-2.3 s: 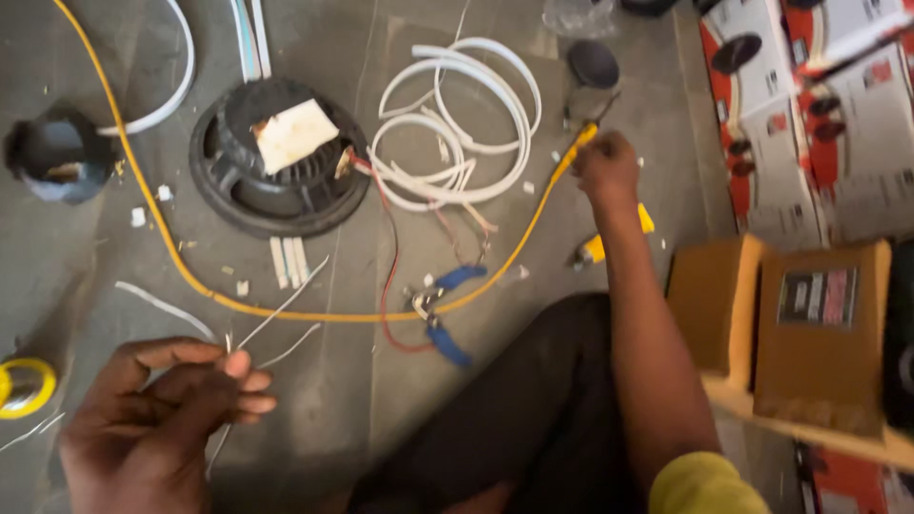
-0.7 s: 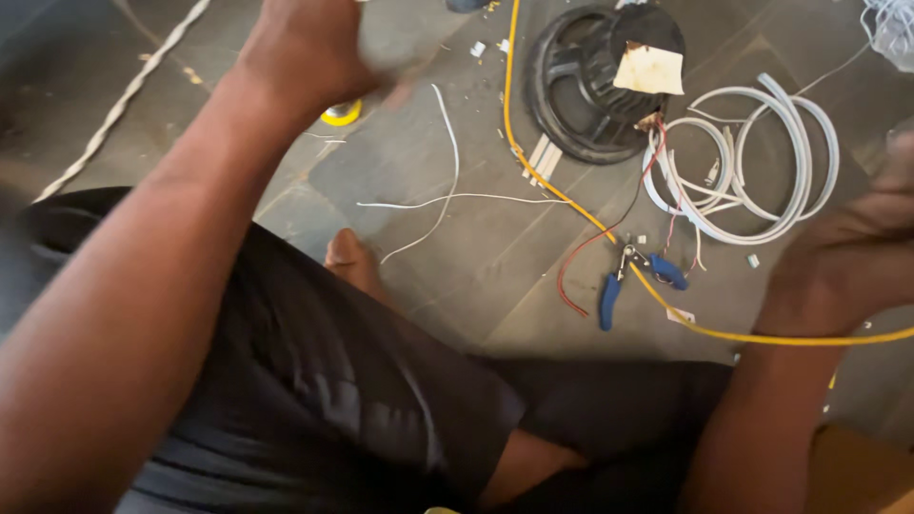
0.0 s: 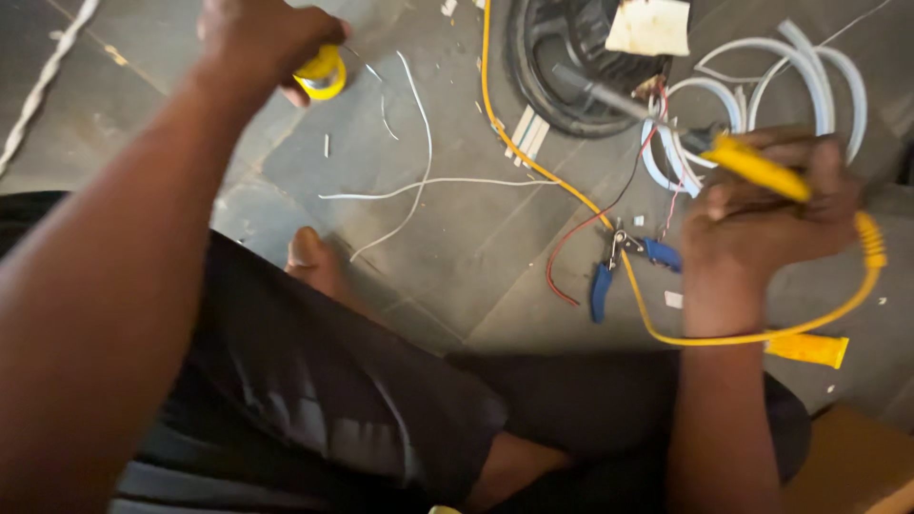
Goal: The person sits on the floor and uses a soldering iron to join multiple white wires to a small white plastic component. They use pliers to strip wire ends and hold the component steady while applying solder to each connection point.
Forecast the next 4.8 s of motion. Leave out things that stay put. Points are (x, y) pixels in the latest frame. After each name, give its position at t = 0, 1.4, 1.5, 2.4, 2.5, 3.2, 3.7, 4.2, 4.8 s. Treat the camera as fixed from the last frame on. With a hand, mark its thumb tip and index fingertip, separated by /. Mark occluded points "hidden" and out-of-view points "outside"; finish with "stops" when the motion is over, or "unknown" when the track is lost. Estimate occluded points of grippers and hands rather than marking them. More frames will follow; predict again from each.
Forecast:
yellow soldering iron: (728, 151) (525, 158) (528, 157) (531, 160) (529, 158) (585, 166) (903, 263) (856, 248) (759, 195)
yellow solder spool: (321, 73) hidden hidden (297, 60) stops
short white wire: hidden hidden hidden hidden hidden hidden (405, 169) (440, 160) (435, 145)
left hand: (342, 24)/(305, 42) (422, 10)/(422, 31) (424, 20)/(420, 40) (433, 17)/(436, 38) (435, 16)/(436, 40) (401, 5)/(397, 28) (531, 251)/(539, 237) (539, 218)/(544, 209) (533, 180)/(527, 171)
right hand: (841, 155)/(784, 171) (587, 129)/(560, 150) (592, 130)/(565, 149) (592, 132)/(568, 149) (589, 132)/(564, 145) (645, 148)/(625, 168) outside outside/(911, 283) (804, 207)/(783, 209)

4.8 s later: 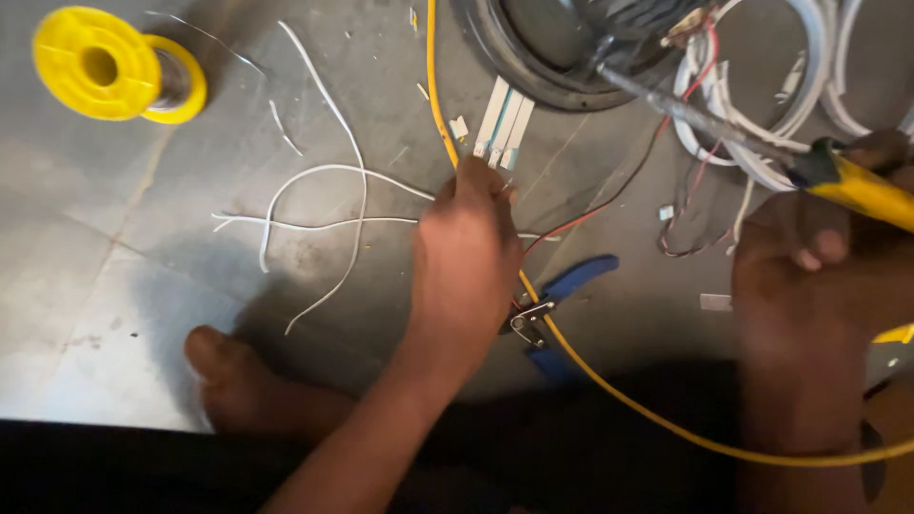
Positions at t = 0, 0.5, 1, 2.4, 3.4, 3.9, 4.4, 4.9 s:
yellow soldering iron: (843, 178) (809, 184) (825, 186) (906, 190) (882, 179) (860, 173) (777, 172) (739, 181)
short white wire: (350, 168) (361, 222) (338, 208) (328, 115) (340, 130) (354, 163) (364, 151) (345, 152)
left hand: (501, 196)/(490, 185) (494, 201)/(491, 189) (474, 197)/(466, 179) (491, 167)/(505, 153) (494, 175)/(494, 162) (497, 178)/(502, 156) (500, 205)/(489, 195) (475, 189)/(478, 182)
right hand: outside/(883, 205) (902, 193)/(862, 217) outside/(881, 222) outside outside outside outside/(863, 187) (848, 162)/(793, 196)

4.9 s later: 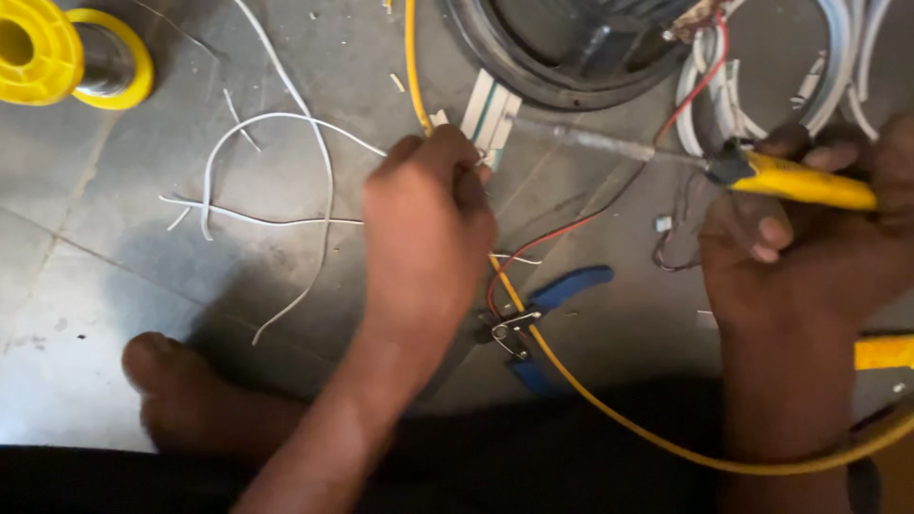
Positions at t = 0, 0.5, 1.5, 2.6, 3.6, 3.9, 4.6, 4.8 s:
yellow soldering iron: (764, 174) (769, 172) (761, 173) (696, 190) (671, 216) (688, 208) (714, 192) (733, 179)
left hand: (463, 168)/(466, 162) (481, 175)/(471, 169) (480, 183)/(477, 175) (478, 186)/(474, 183) (472, 189)/(470, 184) (475, 188)/(473, 183) (476, 187)/(471, 178) (480, 192)/(476, 173)
right hand: (894, 158)/(825, 196) outside/(840, 204) outside/(840, 208) (865, 162)/(804, 178) (803, 191)/(748, 223) (843, 194)/(772, 217) (894, 199)/(787, 224) outside/(810, 214)

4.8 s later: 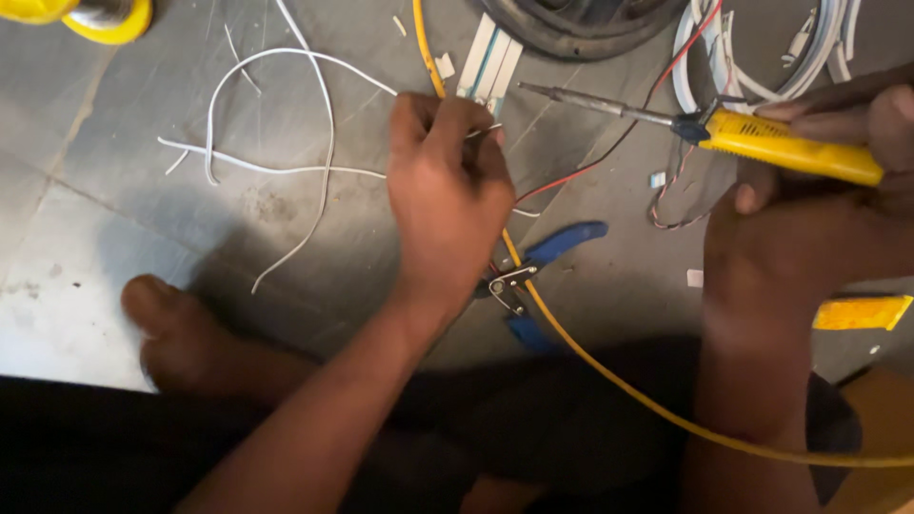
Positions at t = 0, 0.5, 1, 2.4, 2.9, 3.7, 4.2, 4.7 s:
yellow soldering iron: (725, 131) (712, 138) (718, 139) (663, 157) (665, 163) (702, 153) (712, 151) (723, 143)
short white wire: (317, 54) (321, 53) (314, 50) (316, 57) (317, 61) (315, 62) (316, 57) (320, 79)
left hand: (484, 139)/(482, 118) (466, 125)/(473, 109) (469, 115)/(472, 104) (476, 112)/(473, 105) (473, 117)/(473, 108) (473, 116)/(472, 107) (471, 113)/(469, 94) (454, 156)/(464, 113)
right hand: (890, 131)/(793, 163) (858, 158)/(790, 179) (857, 160)/(796, 176) (849, 174)/(780, 189) (853, 184)/(783, 186) (876, 199)/(805, 180) (867, 193)/(798, 167) (883, 144)/(783, 163)

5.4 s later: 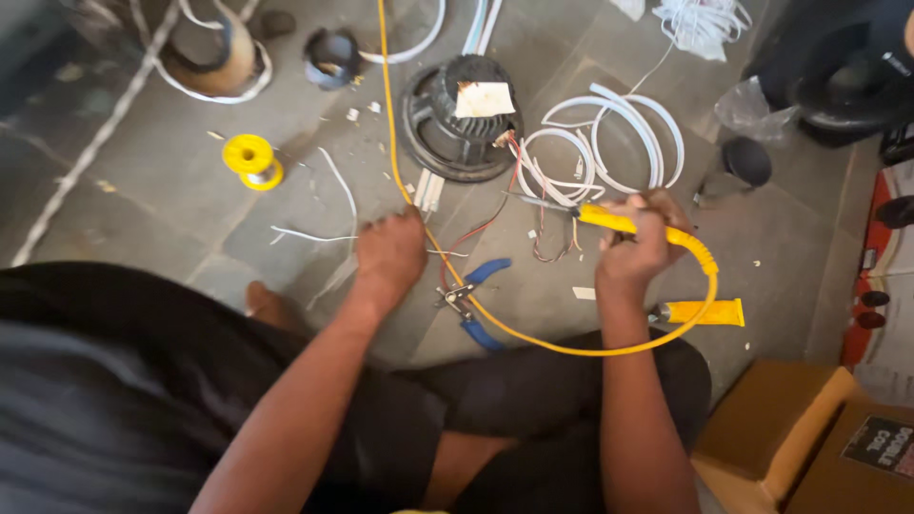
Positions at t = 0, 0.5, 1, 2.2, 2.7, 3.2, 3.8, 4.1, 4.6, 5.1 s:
yellow soldering iron: (596, 216) (642, 214) (684, 189) (762, 162) (714, 211) (700, 229) stops
blue-handled pliers: (467, 296) (467, 296) (467, 296) (467, 296) (467, 296) (467, 296) (463, 252) (463, 242) (476, 244) (478, 232)
short white wire: (393, 203) (435, 224) (437, 251) stops
short white wire: (351, 203) (351, 203) (351, 203) (337, 159) (616, 410) hidden hidden hidden outside (474, 380)
left hand: (404, 237)/(405, 220) (456, 284)/(453, 267) (383, 146)/(383, 125) (354, 90)/(340, 98) (416, 482)/(458, 471) (299, 381)/(323, 363) (373, 332)/(398, 319) (369, 364)/(399, 353) (325, 489)/(362, 488) outside
right hand: (638, 209)/(630, 211) (708, 214)/(686, 207) (745, 198)/(716, 201) (770, 195)/(745, 189) (715, 213)/(731, 200) (480, 261)/(475, 251) (455, 294)/(467, 240) (467, 270)/(478, 229) (462, 258)/(469, 232) (471, 248)/(475, 231)

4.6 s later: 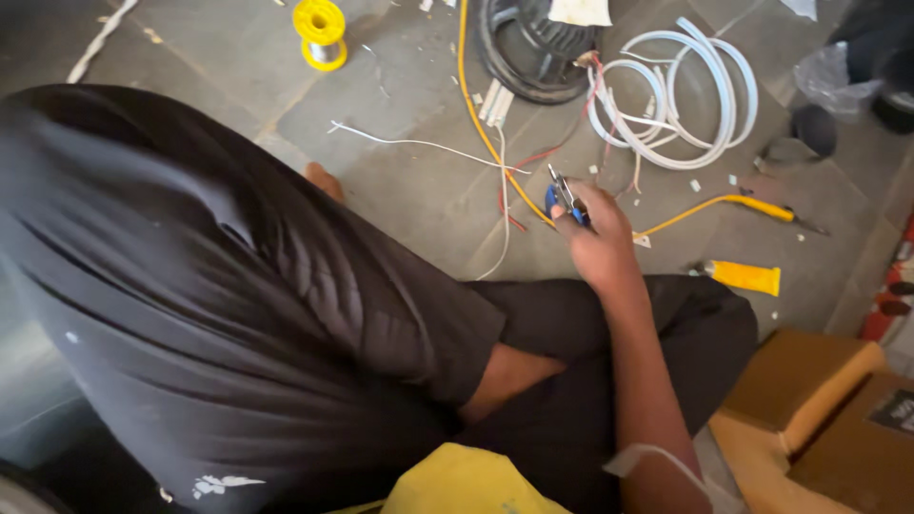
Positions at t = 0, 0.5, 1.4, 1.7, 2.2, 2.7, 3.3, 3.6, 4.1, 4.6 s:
blue-handled pliers: (566, 198) (566, 190) (567, 139) (552, 141) (544, 144) (545, 149) (556, 141) (559, 140) (553, 139) (549, 143)
short white wire: (657, 454) (572, 297) (502, 167) (509, 159) (514, 158) (519, 144) (527, 110) (514, 93) (541, 96) (539, 98)
left hand: (493, 369)/(533, 368) (511, 406)/(557, 413) (525, 100)/(531, 97) (527, 115)/(536, 110) (532, 117)/(538, 114) (529, 112)/(537, 113) (542, 116)/(524, 116) (521, 103)/(519, 65) (546, 108)/(544, 96) (535, 111)/(544, 104)
right hand: (554, 209)/(564, 183) (559, 202)/(563, 187) (553, 135)/(565, 136) (551, 142)/(562, 130) (551, 161)/(559, 129) (555, 169)/(560, 128) (561, 163)/(558, 147) (562, 161)/(566, 139) (559, 165)/(565, 133) (558, 170)/(559, 133)

